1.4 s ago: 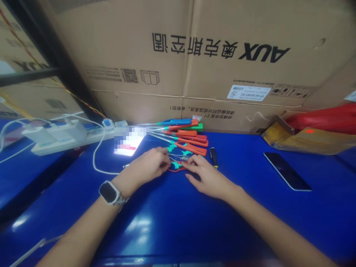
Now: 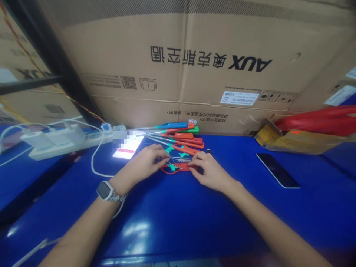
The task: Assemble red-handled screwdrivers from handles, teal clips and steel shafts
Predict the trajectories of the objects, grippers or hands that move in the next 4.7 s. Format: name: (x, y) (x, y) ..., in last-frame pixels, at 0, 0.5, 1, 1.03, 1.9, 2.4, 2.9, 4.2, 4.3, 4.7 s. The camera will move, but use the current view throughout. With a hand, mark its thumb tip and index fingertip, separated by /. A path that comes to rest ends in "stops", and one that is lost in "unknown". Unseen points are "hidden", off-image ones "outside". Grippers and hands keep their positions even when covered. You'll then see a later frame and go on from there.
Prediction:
red handle half with teal trigger: (179, 168) (174, 171) stops
steel shaft with white wire: hidden hidden hidden hidden (154, 160) (156, 153) (158, 154) hidden hidden hidden
left hand: (167, 158)/(170, 160) (166, 156)/(168, 158) (168, 157)/(169, 160) (168, 156)/(168, 159) (157, 161)/(160, 159) (162, 154)/(166, 148) (166, 154)/(167, 154) (154, 142)/(153, 147) (152, 142)/(151, 146) (150, 140)/(149, 145)
right hand: (190, 168)/(186, 168) (185, 174)/(179, 172) (187, 161)/(186, 161) (187, 161)/(186, 161) (181, 153)/(180, 154) (183, 157)/(182, 156) (182, 160)/(180, 156) (158, 163)/(156, 163) (153, 165)/(152, 163) (152, 165)/(155, 162)

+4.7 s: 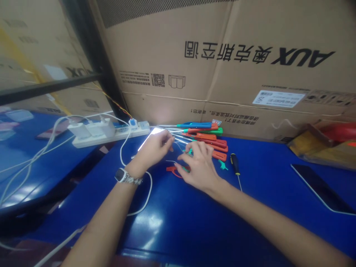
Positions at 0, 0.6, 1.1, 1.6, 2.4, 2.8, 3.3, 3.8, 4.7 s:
left hand: (175, 138)/(173, 143) (179, 139)/(176, 147) (178, 136)/(176, 143) (181, 147)/(177, 152) (181, 153)/(178, 159) (179, 156)/(179, 161) (180, 150)/(176, 157) (175, 148)/(172, 154) (180, 146)/(177, 157)
right hand: (176, 163)/(179, 161) (186, 151)/(192, 152) (192, 149)/(191, 136) (199, 151)/(193, 146) (196, 145)/(199, 149) (195, 146)/(199, 150) (195, 155)/(191, 151) (176, 164)/(178, 165) (186, 157)/(185, 160)

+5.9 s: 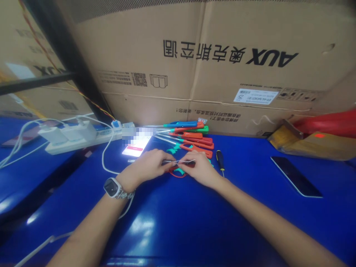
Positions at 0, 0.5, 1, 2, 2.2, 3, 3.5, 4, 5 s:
red handle half with teal trigger: (179, 171) (187, 170) (186, 170) (186, 170) (186, 169) (185, 169) (188, 172) stops
steel shaft with white wire: (149, 162) (154, 162) (156, 163) (155, 163) (155, 162) (156, 164) (158, 166) (160, 169) (168, 174)
left hand: (175, 164)/(175, 168) (177, 170)/(173, 168) (176, 169)/(176, 171) (179, 167)/(177, 170) (179, 167)/(178, 169) (178, 167)/(179, 171) (177, 168)/(177, 170) (177, 172)/(176, 173) (174, 179)/(177, 175)
right hand: (179, 165)/(178, 166) (196, 173)/(189, 169) (193, 174)/(188, 172) (194, 176)/(186, 173) (194, 176)/(186, 172) (194, 175)/(186, 174) (189, 176)/(189, 171) (192, 169)/(191, 171) (193, 169)/(191, 171)

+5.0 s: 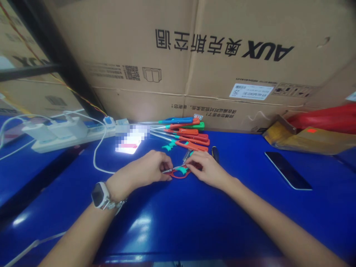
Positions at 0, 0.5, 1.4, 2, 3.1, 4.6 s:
red handle half with teal trigger: (182, 171) (182, 168) (182, 168) (183, 169) (182, 170) (188, 165)
steel shaft with white wire: (164, 171) hidden hidden hidden (132, 172) (135, 171)
left hand: (170, 176)/(172, 172) (166, 166)/(169, 169) (177, 163)/(176, 166) (176, 166)/(177, 169) (176, 175)/(177, 172) (181, 171)/(175, 171)
right hand: (188, 165)/(186, 168) (189, 164)/(186, 166) (187, 165)/(185, 166) (186, 165)/(185, 167) (188, 164)/(186, 165) (195, 159)/(191, 159)

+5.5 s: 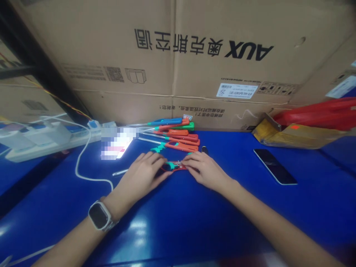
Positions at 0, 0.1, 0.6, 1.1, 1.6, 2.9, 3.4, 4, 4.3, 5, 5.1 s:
red handle half with teal trigger: (178, 166) (178, 167) (180, 168) (178, 168) (174, 165) stops
steel shaft with white wire: (123, 172) (129, 168) (131, 167) (129, 170) (122, 172) (115, 176) (113, 178) (140, 170) (140, 171) (142, 169) (143, 169)
left hand: (172, 173)/(169, 165) (175, 173)/(173, 161) (174, 172)/(178, 163) (174, 173)/(175, 163) (170, 171)/(170, 159) (162, 168)/(162, 172) (159, 174)/(163, 169) (155, 172)/(158, 165) (152, 168)/(157, 169) (153, 168)/(158, 166) (152, 168)/(158, 165)
right hand: (186, 167)/(179, 166) (185, 166)/(179, 165) (187, 167)/(181, 167) (186, 169)/(180, 167) (183, 172)/(177, 160) stops

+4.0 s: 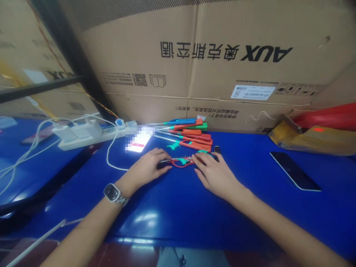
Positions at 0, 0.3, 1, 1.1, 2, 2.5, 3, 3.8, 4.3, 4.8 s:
red handle half with teal trigger: (185, 161) (184, 160) (185, 161) (185, 161) (192, 161) (192, 161) (192, 161) (192, 161) (181, 163) (182, 164)
red handle cover half: hidden hidden hidden hidden (198, 136) (198, 136) (189, 133) (185, 151) (181, 158) (182, 157)
left hand: (171, 165)/(174, 160) (169, 162)/(173, 164) (169, 161)/(173, 161) (169, 162)/(174, 159) (199, 149)/(197, 151) (187, 146)/(187, 149) (177, 138)/(178, 138) (181, 147)/(182, 147) (167, 164)/(168, 161) (169, 164)/(168, 162)
right hand: (197, 168)/(192, 157) (197, 168)/(192, 157) (196, 168)/(191, 157) (195, 168)/(191, 157) (213, 158)/(210, 157) (208, 146)/(204, 145) (191, 134)/(192, 136) (186, 160)/(181, 147) (184, 166)/(177, 153) (184, 166)/(177, 153)

